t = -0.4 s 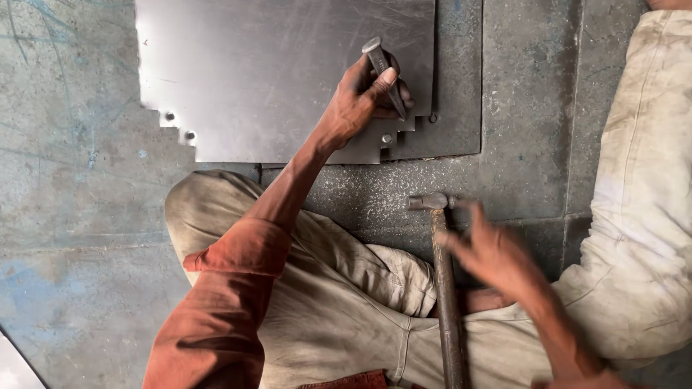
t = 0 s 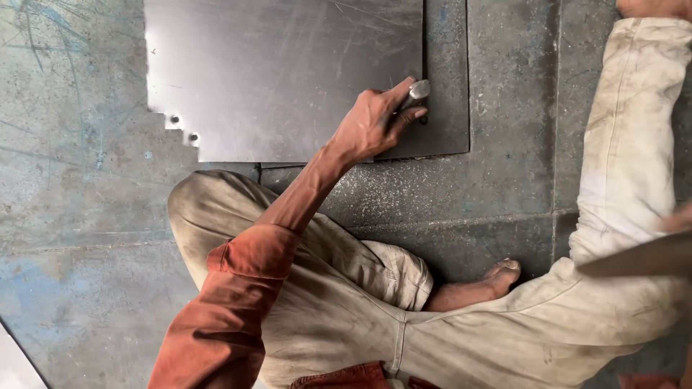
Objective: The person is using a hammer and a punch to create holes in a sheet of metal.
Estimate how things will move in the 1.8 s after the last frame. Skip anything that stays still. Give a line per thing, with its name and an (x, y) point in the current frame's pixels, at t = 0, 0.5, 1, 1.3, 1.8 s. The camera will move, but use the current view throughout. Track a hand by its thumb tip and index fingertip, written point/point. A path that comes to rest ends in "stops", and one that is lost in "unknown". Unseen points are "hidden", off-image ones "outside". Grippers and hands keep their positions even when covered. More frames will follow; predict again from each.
steel punch: (412, 99) (408, 109) (372, 145) (367, 148) (371, 151)
ball-peen hammer with wooden handle: (643, 257) (506, 155) (454, 294) stops
left hand: (424, 111)/(419, 93) (412, 123)/(408, 105) (355, 126)/(384, 123) (364, 122)/(384, 121) (371, 131)/(379, 120)
right hand: (581, 245)/(595, 194) (512, 173)/(547, 139) (451, 240)/(440, 232) (453, 231)/(441, 224) (459, 225)/(446, 219)

